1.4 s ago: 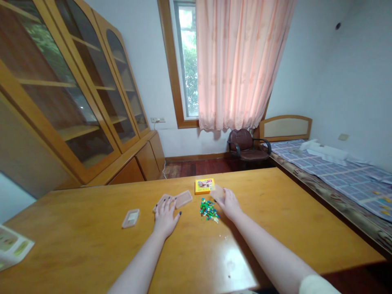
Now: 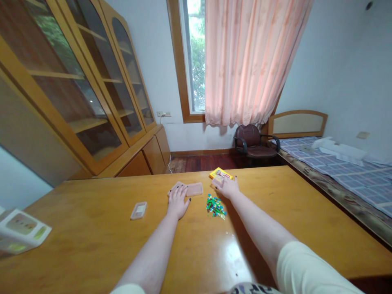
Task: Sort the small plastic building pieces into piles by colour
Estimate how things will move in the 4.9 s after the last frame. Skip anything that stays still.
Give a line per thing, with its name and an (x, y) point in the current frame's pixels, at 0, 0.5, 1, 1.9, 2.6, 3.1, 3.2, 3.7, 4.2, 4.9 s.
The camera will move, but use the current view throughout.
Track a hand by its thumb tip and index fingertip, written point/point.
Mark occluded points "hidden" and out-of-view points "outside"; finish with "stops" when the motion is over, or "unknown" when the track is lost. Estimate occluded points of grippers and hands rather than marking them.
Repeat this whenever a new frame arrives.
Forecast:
translucent pink plastic tray: (176, 189) (176, 189) (176, 188) (181, 190) (182, 194) (181, 192) (180, 191) (183, 194) (177, 189) (181, 188)
translucent pink plastic tray: (194, 189) (194, 189) (194, 189) (194, 189) (194, 189) (194, 189) (194, 189) (202, 194) (197, 186) (198, 184)
translucent pink plastic tray: (219, 181) (237, 195) (230, 188) (216, 185) (216, 185) (216, 185) (216, 185) (216, 185) (216, 185) (214, 181)
yellow toy box: (222, 175) (239, 183) (243, 188) (239, 187) (237, 186) (237, 185) (237, 186) (236, 186) (234, 184) (232, 183)
left hand: (188, 199)/(187, 188) (189, 199)/(187, 187) (189, 199)/(187, 187) (187, 197)/(187, 190) (184, 199)/(187, 194) (182, 196)/(185, 189) (180, 196)/(184, 189) (190, 204)/(193, 195) (191, 199)/(189, 188) (193, 200)/(192, 188)
right hand: (215, 185)/(220, 179) (236, 202)/(242, 195) (230, 197)/(234, 185) (228, 194)/(231, 184) (233, 194)/(236, 188) (231, 197)/(229, 190) (231, 196)/(230, 190) (233, 196)/(231, 193) (229, 198)/(229, 189) (230, 196)/(228, 190)

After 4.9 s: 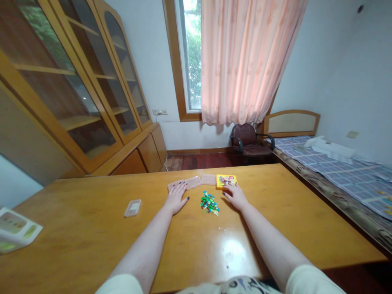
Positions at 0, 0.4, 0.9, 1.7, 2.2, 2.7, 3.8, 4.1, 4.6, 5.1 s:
small clear plastic box with white label: (133, 207) (133, 207) (133, 207) (138, 206) (157, 198) (151, 197) (158, 189) stops
left hand: (188, 198)/(188, 186) (186, 196)/(186, 185) (186, 195)/(187, 185) (150, 204)/(144, 197) (163, 203)/(159, 195) (158, 200)/(150, 195) (155, 203)/(155, 198) (174, 200)/(176, 190) (182, 191)/(174, 183) (185, 193)/(178, 182)
right hand: (225, 194)/(223, 188) (227, 193)/(226, 185) (211, 192)/(212, 181) (226, 191)/(228, 185) (228, 190)/(230, 186) (229, 189)/(230, 186) (229, 188)/(230, 186) (226, 190)/(229, 184) (225, 190)/(228, 184) (223, 192)/(226, 184)

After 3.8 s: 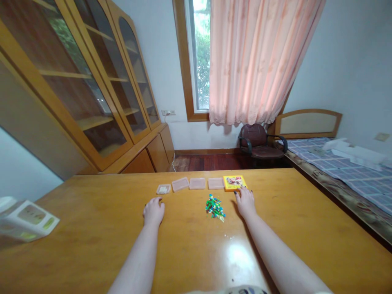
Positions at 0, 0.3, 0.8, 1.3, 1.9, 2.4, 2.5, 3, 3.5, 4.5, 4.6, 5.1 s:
left hand: (160, 203)/(160, 198) (179, 201)/(181, 191) (187, 193)/(180, 183) (190, 195)/(184, 183) (208, 209)/(203, 199) (206, 196)/(207, 193) (204, 195)/(206, 192) (203, 193)/(207, 191) (205, 192)/(206, 192) (208, 195)/(208, 194) stops
right hand: (236, 192)/(237, 190) (233, 193)/(236, 188) (231, 194)/(235, 187) (229, 196)/(233, 187) (209, 209)/(209, 195) (214, 205)/(211, 197) (221, 193)/(217, 189) (221, 194)/(219, 196) (220, 194)/(218, 196) (218, 194)/(219, 200) (217, 194)/(218, 199) (216, 196)/(216, 202)

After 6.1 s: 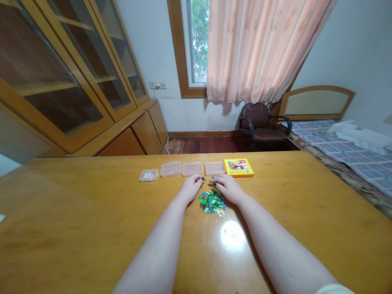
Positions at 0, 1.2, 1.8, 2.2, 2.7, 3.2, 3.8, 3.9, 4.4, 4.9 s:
left hand: (203, 180)/(205, 181) (208, 186)/(208, 191) (209, 185)/(208, 192) (210, 188)/(211, 191) (208, 186)/(210, 186) (208, 186)/(211, 186) (209, 186)/(208, 192) stops
right hand: (215, 184)/(210, 183) (218, 178)/(215, 184) (218, 176)/(216, 182) (219, 177)/(220, 188) (219, 176)/(218, 185) (217, 179)/(216, 186) (216, 181)/(214, 189) (218, 178)/(216, 188) stops

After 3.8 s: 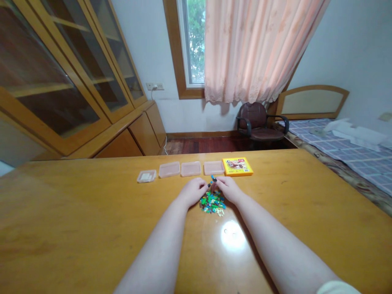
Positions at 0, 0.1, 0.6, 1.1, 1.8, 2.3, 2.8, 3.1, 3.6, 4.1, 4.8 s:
left hand: (208, 186)/(207, 192) (208, 186)/(207, 192) (210, 188)/(209, 193) (209, 188)/(209, 193) (211, 194)/(212, 196) (210, 192)/(213, 191) (210, 190)/(212, 192) (209, 188)/(211, 191) (210, 187)/(211, 191) (210, 189)/(209, 194) (207, 186)/(210, 185)

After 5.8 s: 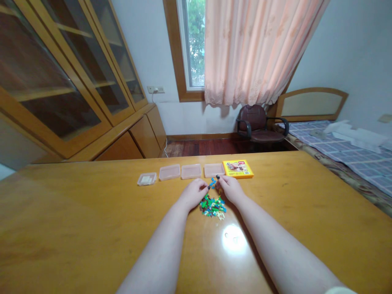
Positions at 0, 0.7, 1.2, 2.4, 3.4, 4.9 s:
right hand: (218, 176)/(217, 187) (218, 178)/(216, 184) (214, 183)/(214, 193) stops

